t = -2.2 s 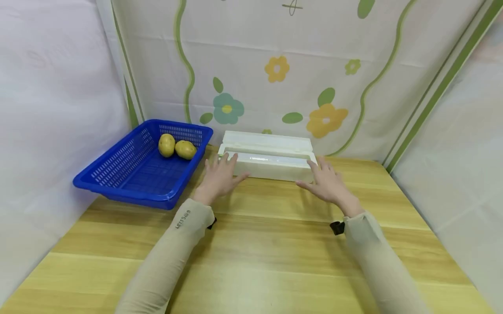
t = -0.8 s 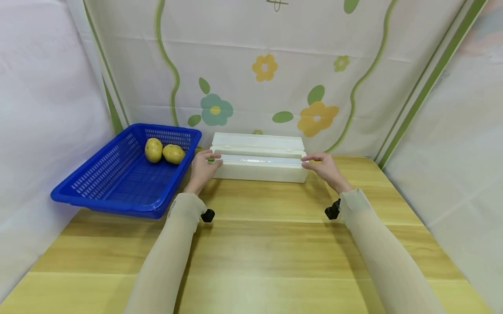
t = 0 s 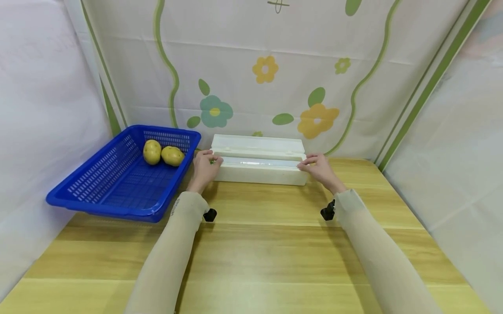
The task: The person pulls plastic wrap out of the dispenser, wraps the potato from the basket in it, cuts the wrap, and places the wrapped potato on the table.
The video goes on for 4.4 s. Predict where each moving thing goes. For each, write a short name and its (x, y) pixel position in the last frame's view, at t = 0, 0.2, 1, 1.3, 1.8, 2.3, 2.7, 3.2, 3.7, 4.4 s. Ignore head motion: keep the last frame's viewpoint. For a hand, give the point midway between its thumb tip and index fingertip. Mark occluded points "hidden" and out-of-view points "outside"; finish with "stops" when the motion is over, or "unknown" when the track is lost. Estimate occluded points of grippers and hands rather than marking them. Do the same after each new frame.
clear plastic wrap sheet: (259, 162) (260, 163) (260, 162) (261, 160) (261, 159) (263, 156) (264, 153) (264, 148) (265, 144) (265, 136)
left hand: (220, 160) (221, 159) (222, 157) (223, 152) (222, 149) (222, 142) (221, 135) (221, 128) (220, 119) (217, 104)
right hand: (301, 167) (301, 166) (302, 162) (304, 158) (305, 156) (307, 150) (309, 145) (312, 137) (315, 127) (320, 113)

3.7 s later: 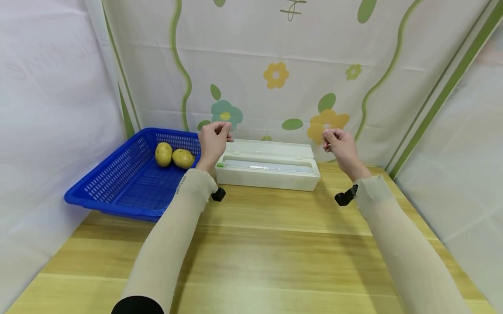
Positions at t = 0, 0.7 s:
left hand: (230, 123) (228, 108)
right hand: (325, 132) (330, 119)

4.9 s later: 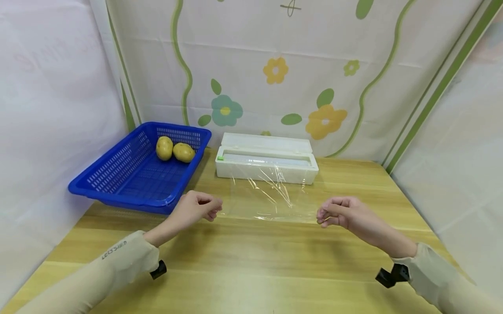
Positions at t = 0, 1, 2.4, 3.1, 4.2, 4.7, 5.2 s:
clear plastic wrap sheet: (268, 192) (265, 199) (268, 195) (267, 198) (266, 200) stops
left hand: (220, 208) (213, 229) (221, 222) (220, 222) (218, 227) stops
right hand: (323, 213) (315, 230) (319, 223) (314, 231) (311, 236) stops

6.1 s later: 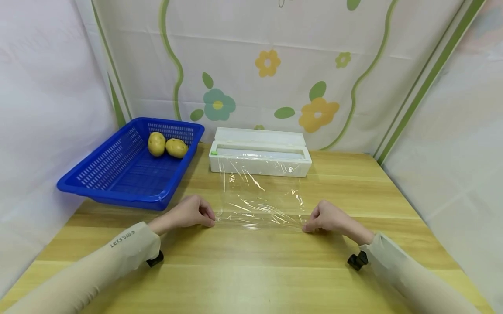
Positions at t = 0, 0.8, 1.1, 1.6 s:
left hand: (211, 224) (225, 210) (223, 175) (192, 129)

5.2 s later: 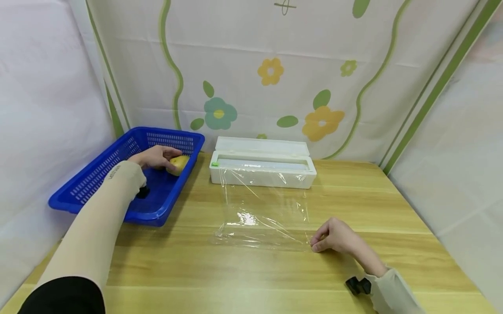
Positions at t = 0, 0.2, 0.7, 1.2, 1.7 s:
yellow potato: (179, 164) (179, 164) (178, 164) (175, 163) (175, 145)
left hand: (177, 163) (178, 164) (176, 165) (172, 162) (170, 144)

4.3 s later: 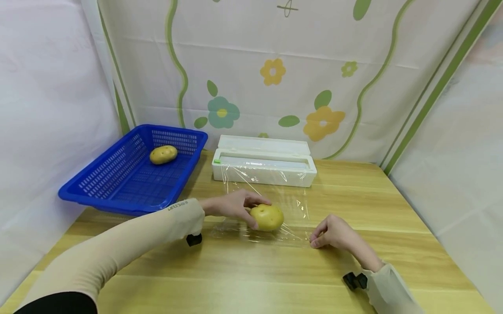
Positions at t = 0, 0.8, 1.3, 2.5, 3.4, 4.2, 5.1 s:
left hand: (265, 217) (262, 219) (260, 219) (237, 245) (235, 232) (235, 227) (261, 220)
right hand: (313, 247) (312, 246) (312, 246) (287, 254) (283, 241) (284, 228) (282, 216)

